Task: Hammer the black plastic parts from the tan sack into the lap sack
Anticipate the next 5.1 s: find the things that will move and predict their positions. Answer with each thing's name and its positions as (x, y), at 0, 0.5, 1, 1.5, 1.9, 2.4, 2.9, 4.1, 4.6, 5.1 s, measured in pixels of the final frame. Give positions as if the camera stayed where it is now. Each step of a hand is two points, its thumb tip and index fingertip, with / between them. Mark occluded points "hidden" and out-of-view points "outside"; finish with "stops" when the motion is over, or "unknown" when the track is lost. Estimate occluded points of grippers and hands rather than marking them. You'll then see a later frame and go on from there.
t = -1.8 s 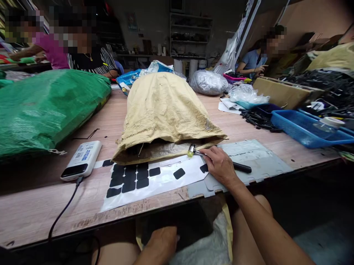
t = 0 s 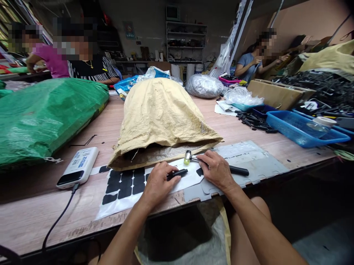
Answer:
small mallet with yellow head and black handle: (213, 164) (216, 178) (216, 184) (213, 170) (212, 162) (212, 162) (211, 162) (215, 162) stops
black plastic part: (177, 174) (176, 172) (176, 172) (177, 172) (177, 173) (197, 243) hidden hidden hidden hidden
black plastic part: hidden hidden hidden hidden hidden hidden hidden hidden (187, 153) (182, 169)
left hand: (179, 177)/(179, 172) (179, 175)/(180, 170) (179, 175)/(180, 170) (178, 175)/(179, 171) (178, 175)/(179, 171) (193, 250)/(196, 241) (189, 259)/(193, 248) (181, 138)/(184, 135) (187, 157)/(188, 155) (183, 172)/(182, 168)
right hand: (201, 161)/(197, 158) (205, 169)/(195, 159) (202, 175)/(191, 166) (201, 163)/(193, 155) (200, 157)/(195, 153) (200, 157)/(195, 153) (200, 157)/(195, 152) (202, 157)/(198, 152) stops

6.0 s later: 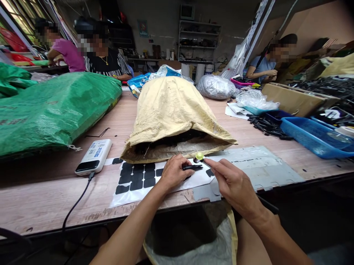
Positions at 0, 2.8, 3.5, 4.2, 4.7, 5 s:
small mallet with yellow head and black handle: (232, 183) (228, 168) (226, 168) (232, 185) (227, 175) (224, 166)
left hand: (193, 172)/(192, 168) (209, 142)/(206, 141) (192, 171)/(191, 167) stops
right hand: (214, 170)/(203, 159) (214, 162)/(208, 158) (213, 161)/(208, 155) (216, 173)/(206, 163) (211, 164)/(203, 155) (211, 157)/(207, 153)

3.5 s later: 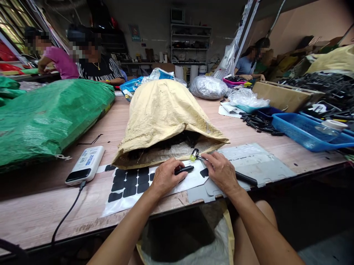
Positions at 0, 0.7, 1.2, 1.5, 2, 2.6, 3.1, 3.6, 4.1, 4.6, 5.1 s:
small mallet with yellow head and black handle: (220, 168) (225, 184) (220, 174) (218, 166) (218, 166) (219, 165) (219, 166) (220, 166) (218, 166) (223, 172) (221, 177)
left hand: (186, 173)/(185, 169) (186, 173)/(186, 169) (186, 173)/(186, 169) (184, 173)/(184, 169) (184, 173)/(184, 168) (185, 236)/(188, 222) (208, 174)/(208, 176) (194, 142)/(192, 141) (185, 170)/(184, 166) stops
right hand: (207, 161)/(202, 155) (209, 174)/(199, 164) (204, 165)/(196, 156) (205, 157)/(201, 153) (205, 158)/(201, 154) (205, 159)/(201, 154) (205, 159)/(201, 156) (206, 160)/(201, 156) (204, 159)/(200, 154) (207, 162)/(199, 152) (202, 167)/(193, 156)

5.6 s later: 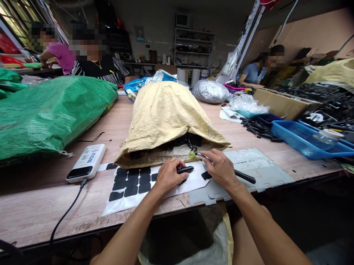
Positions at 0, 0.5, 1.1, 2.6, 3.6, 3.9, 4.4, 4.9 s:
small mallet with yellow head and black handle: (220, 166) (218, 165) (218, 166) (218, 165) (224, 181) (224, 183) (221, 181) (224, 171)
black plastic part: (185, 170) (193, 179) hidden hidden hidden hidden hidden hidden
left hand: (186, 174)/(186, 169) (195, 185)/(197, 184) (184, 240)/(187, 226) (191, 169)/(191, 169) (185, 173)/(186, 168) stops
right hand: (205, 158)/(201, 153) (205, 158)/(202, 154) (205, 158)/(202, 155) (205, 159)/(202, 155) (207, 169)/(199, 160) (207, 171)/(198, 162) (202, 168)/(195, 159) (209, 162)/(206, 158)

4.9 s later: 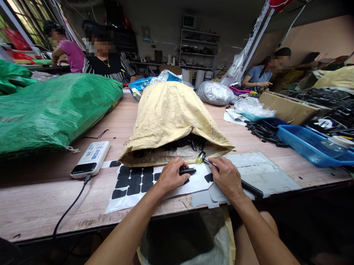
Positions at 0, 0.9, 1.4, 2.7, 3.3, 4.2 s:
small mallet with yellow head and black handle: (228, 174) (228, 174) (228, 174) (227, 175) (228, 176) (231, 195)
black plastic part: (187, 172) (214, 258) hidden hidden hidden hidden
left hand: (187, 175)/(188, 171) (206, 256)/(218, 255) unknown
right hand: (212, 165)/(209, 160) (213, 165)/(209, 160) (213, 166)/(209, 160) (213, 165)/(209, 160) (215, 167)/(207, 158) (218, 182)/(206, 168)

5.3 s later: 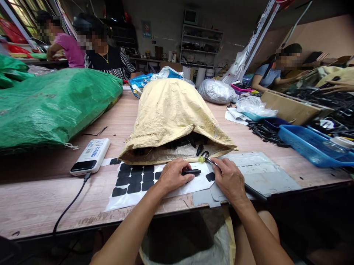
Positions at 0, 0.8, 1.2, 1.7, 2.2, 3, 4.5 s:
small mallet with yellow head and black handle: (230, 176) (230, 176) (232, 176) (234, 178) (240, 183) (231, 193) (228, 169)
black plastic part: hidden hidden hidden (196, 158) (193, 172) (191, 172) hidden
left hand: (192, 176)/(190, 172) (180, 251)/(186, 233) (206, 155)/(205, 157) (195, 162)/(196, 159) (193, 177)/(193, 172) (193, 177)/(193, 174) (194, 256)/(198, 243)
right hand: (216, 166)/(211, 159) (215, 165)/(212, 159) (218, 166)/(214, 160) (219, 166)/(216, 160) (222, 165)/(216, 156) (212, 179)/(203, 168) (212, 159)/(211, 155)

